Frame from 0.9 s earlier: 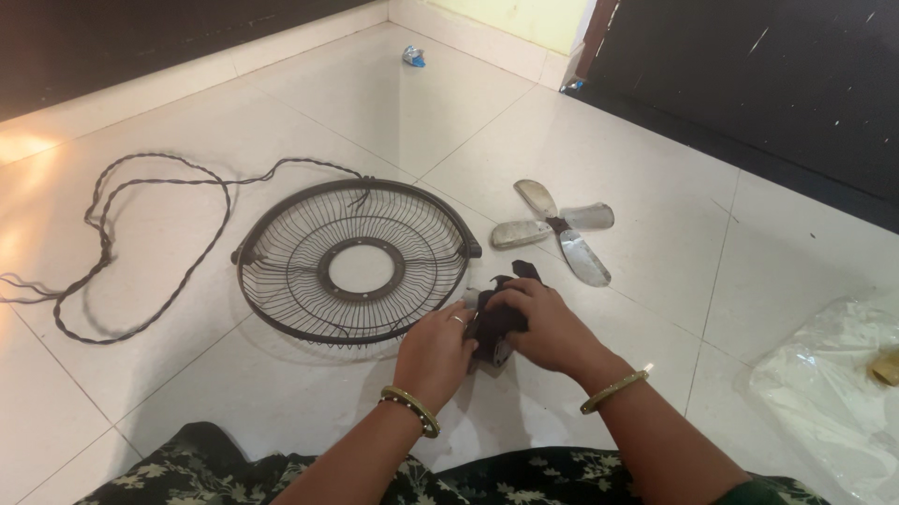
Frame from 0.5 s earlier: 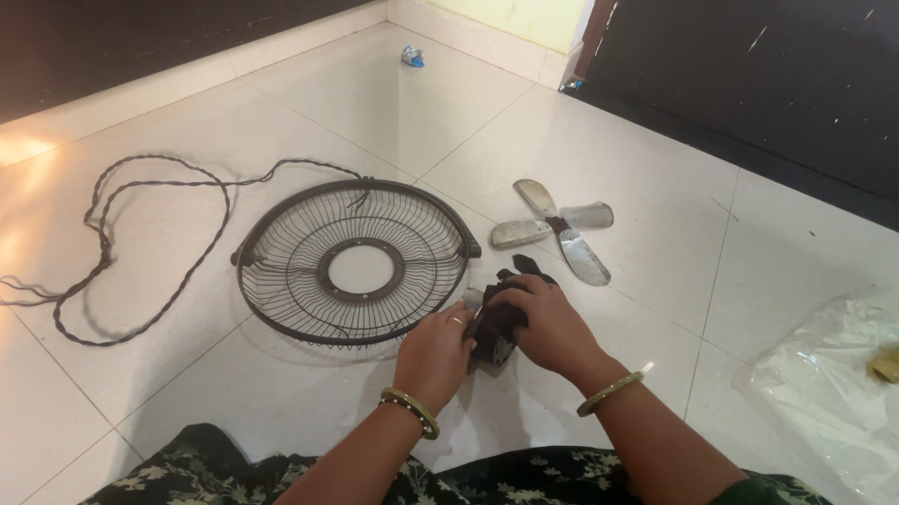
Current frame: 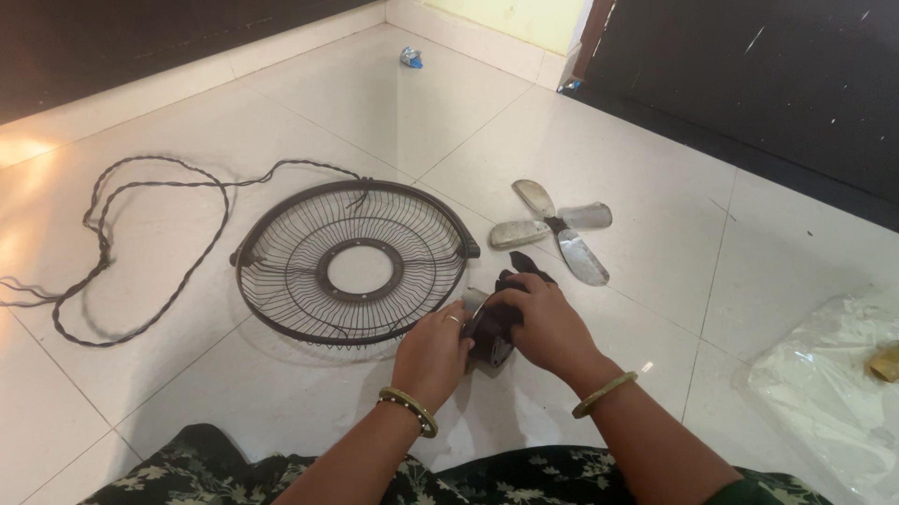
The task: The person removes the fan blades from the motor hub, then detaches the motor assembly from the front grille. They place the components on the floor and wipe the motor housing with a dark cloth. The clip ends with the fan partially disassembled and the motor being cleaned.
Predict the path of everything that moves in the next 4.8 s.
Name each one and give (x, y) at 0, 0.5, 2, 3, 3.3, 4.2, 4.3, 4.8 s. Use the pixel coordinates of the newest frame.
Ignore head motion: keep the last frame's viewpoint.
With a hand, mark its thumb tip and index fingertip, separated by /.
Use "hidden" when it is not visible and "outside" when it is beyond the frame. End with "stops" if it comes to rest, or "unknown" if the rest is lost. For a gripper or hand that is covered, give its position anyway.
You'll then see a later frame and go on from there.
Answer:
dark cloth: (506, 303) (504, 301) (530, 295) (487, 304) (504, 290) (515, 307) (518, 308) (503, 315)
right hand: (522, 329)/(492, 302) (511, 340)/(487, 308) (528, 300)/(538, 275) (489, 322)/(484, 287) (500, 315)/(509, 258) (521, 326)/(509, 291) (517, 329)/(512, 284) (513, 323)/(498, 306)

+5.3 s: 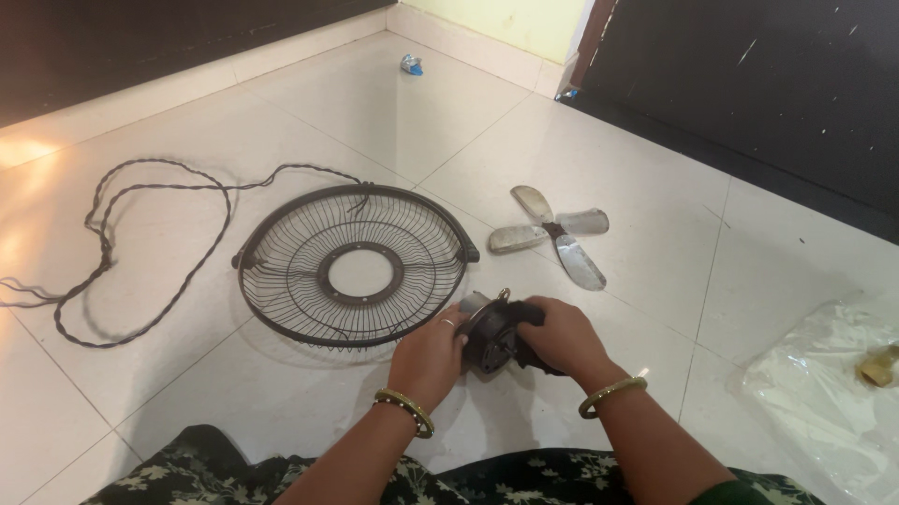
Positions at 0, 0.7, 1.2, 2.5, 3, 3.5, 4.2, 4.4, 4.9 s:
black and silver fan motor: (487, 334) (490, 338) (488, 337) (479, 334) (473, 339) (469, 343) (469, 351) (462, 350) (471, 348)
dark cloth: (528, 325) (529, 322) (535, 345) (510, 320) (491, 324) (483, 333) (494, 319) (457, 345) (516, 334)
left hand: (461, 335)/(466, 317) (464, 336)/(465, 319) (462, 338)/(461, 319) (455, 357)/(447, 345) (458, 366)/(442, 368) (449, 367)/(434, 364) (438, 342)/(435, 345) (438, 330)/(437, 328) (436, 332)/(435, 333)
right hand: (525, 329)/(520, 314) (525, 325)/(521, 302) (526, 337)/(522, 323) (505, 326)/(497, 301) (493, 330)/(482, 312) (496, 344)/(475, 326) (496, 333)/(502, 296) (464, 363)/(458, 340) (511, 331)/(512, 318)

